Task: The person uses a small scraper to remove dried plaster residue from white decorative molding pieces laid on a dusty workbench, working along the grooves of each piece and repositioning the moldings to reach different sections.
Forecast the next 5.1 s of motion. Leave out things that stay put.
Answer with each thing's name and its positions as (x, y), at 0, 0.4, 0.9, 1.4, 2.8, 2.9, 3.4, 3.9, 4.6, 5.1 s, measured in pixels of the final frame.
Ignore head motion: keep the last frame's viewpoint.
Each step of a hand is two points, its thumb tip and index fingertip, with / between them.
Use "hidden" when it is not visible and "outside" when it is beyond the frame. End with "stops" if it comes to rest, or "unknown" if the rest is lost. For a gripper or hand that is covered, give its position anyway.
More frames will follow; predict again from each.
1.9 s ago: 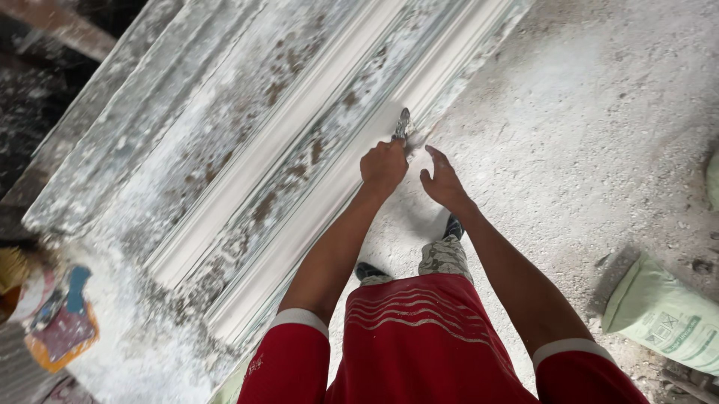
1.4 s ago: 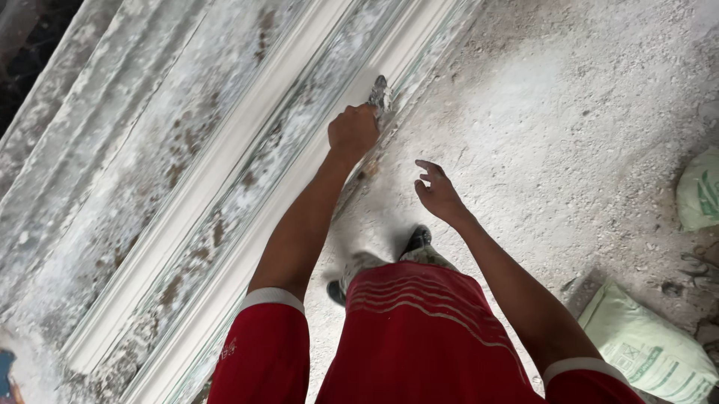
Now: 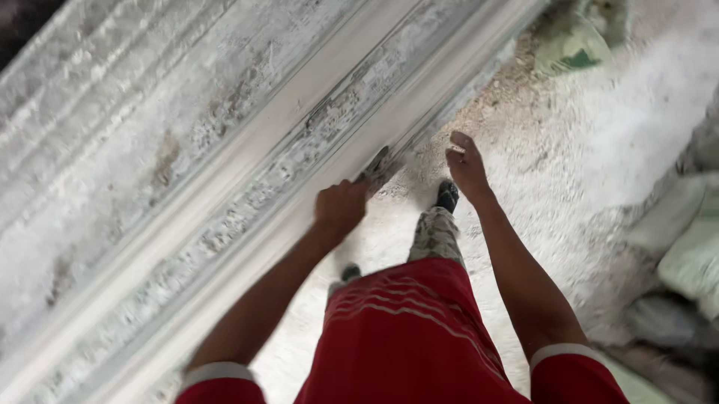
small metal scraper with purple handle: (370, 169) (364, 182) (370, 177) (365, 178) (412, 131) (436, 107) (491, 50) (536, 9) (399, 197) (301, 344)
left hand: (357, 194)/(366, 182) (357, 211)/(360, 200) (361, 204)/(366, 193) (363, 198)/(366, 189) (405, 156)/(408, 147) (422, 141)/(422, 132) (490, 78)/(489, 75) (532, 30)/(520, 16) (412, 196)/(413, 195) (314, 350)/(308, 343)
right hand: (446, 142)/(450, 122) (478, 95)/(498, 61) (463, 86)/(492, 56) (463, 86)/(493, 55) (461, 93)/(488, 61) (462, 95)/(486, 62) (508, 59)/(506, 56) (534, 82)/(527, 75) (445, 178)/(440, 172) (326, 328)/(331, 317)

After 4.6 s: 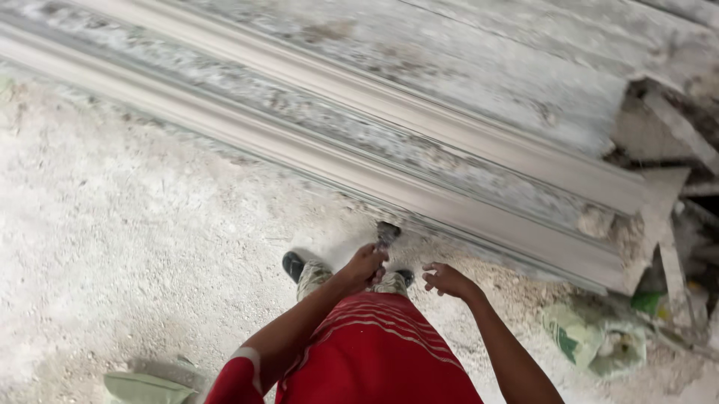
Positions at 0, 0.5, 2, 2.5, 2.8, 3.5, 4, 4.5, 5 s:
small metal scraper with purple handle: (384, 240) (222, 213) outside outside outside outside outside outside outside
left hand: (390, 251)/(391, 251) (222, 226)/(225, 219) outside outside outside outside outside outside outside
right hand: (418, 273)/(421, 265) (245, 228)/(255, 228) outside outside outside outside outside outside outside

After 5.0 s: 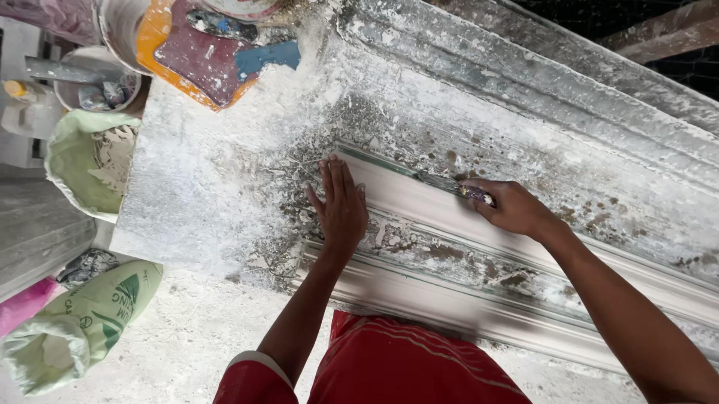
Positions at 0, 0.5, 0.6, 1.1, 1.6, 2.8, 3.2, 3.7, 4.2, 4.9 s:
small metal scraper with purple handle: (455, 186) (350, 147) (346, 136) (389, 157) (417, 168) (389, 173) (457, 199) (501, 202) (454, 186) (512, 206)
left hand: (360, 184)/(341, 161) (358, 186)/(338, 162) (357, 185)/(341, 162) (373, 173)/(371, 163) (404, 176)/(405, 169) (366, 173)/(391, 173) (438, 199)/(446, 195) (485, 208)/(488, 196) (445, 190)/(447, 178) (498, 206)/(496, 191)
right hand: (470, 206)/(459, 184) (369, 163)/(360, 139) (366, 157)/(363, 129) (468, 244)/(477, 218) (522, 278)/(544, 269) (532, 275)/(575, 281) (531, 270)/(582, 278) (529, 268)/(579, 275) (524, 271)/(567, 270) (562, 273)/(614, 281)

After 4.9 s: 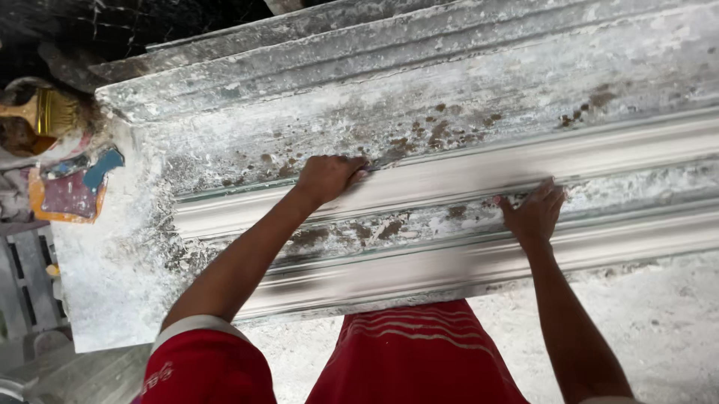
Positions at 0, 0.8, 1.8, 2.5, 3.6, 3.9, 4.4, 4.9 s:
small metal scraper with purple handle: (372, 165) (356, 177) (375, 176) (553, 144) (347, 163) (442, 141) (508, 137) (460, 131)
left hand: (353, 172)/(353, 161) (312, 191)/(339, 178) (357, 187)/(380, 175) (547, 153)/(538, 156) (344, 171)/(342, 158) (432, 152)/(424, 145) (492, 146)/(497, 132) (452, 136)/(441, 131)
right hand: (492, 195)/(554, 174) (495, 198)/(557, 179) (494, 197)/(556, 175) (489, 194)/(551, 173) (487, 195)/(549, 175) (480, 195)/(539, 177) (619, 189)/(673, 166) (618, 174)/(684, 153)

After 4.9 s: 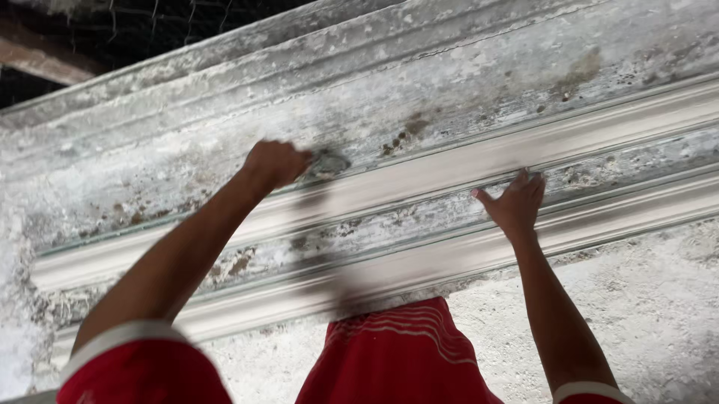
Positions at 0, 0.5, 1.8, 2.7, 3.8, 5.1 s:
small metal scraper with purple handle: (317, 162) (305, 178) (385, 156) (391, 154) (573, 122) (580, 106)
left hand: (306, 168)/(302, 163) (300, 189)/(304, 172) (375, 166)/(375, 157) (392, 158)/(381, 146) (548, 134)/(586, 122) (578, 116)/(568, 106)
right hand: (472, 189)/(528, 164) (476, 186)/(526, 164) (473, 189)/(521, 166) (609, 159)/(667, 129) (607, 156)/(662, 133) outside

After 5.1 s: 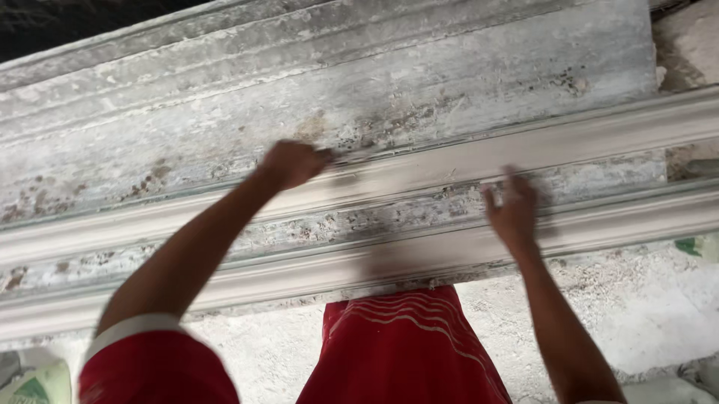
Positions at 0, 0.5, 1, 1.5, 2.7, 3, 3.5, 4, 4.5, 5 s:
small metal scraper with purple handle: (339, 157) (394, 153) (287, 169) (423, 142) (483, 145) (443, 154) (406, 162) (448, 153) (445, 153) (489, 147)
left hand: (328, 168)/(335, 155) (382, 163)/(381, 148) (281, 181)/(282, 165) (406, 148)/(416, 131) (461, 160)/(477, 138) (417, 161)/(437, 144) (399, 167)/(417, 158) (417, 161)/(433, 153) (438, 159)/(451, 149) (456, 152)/(465, 145)
right hand: (480, 189)/(503, 170) (491, 181)/(559, 161) (490, 182)/(559, 160) (486, 177)/(556, 154) (619, 165)/(665, 152) (609, 163)/(638, 163) (604, 168)/(632, 180) (601, 167)/(630, 179) (602, 163)/(633, 171) (602, 167)/(628, 176)

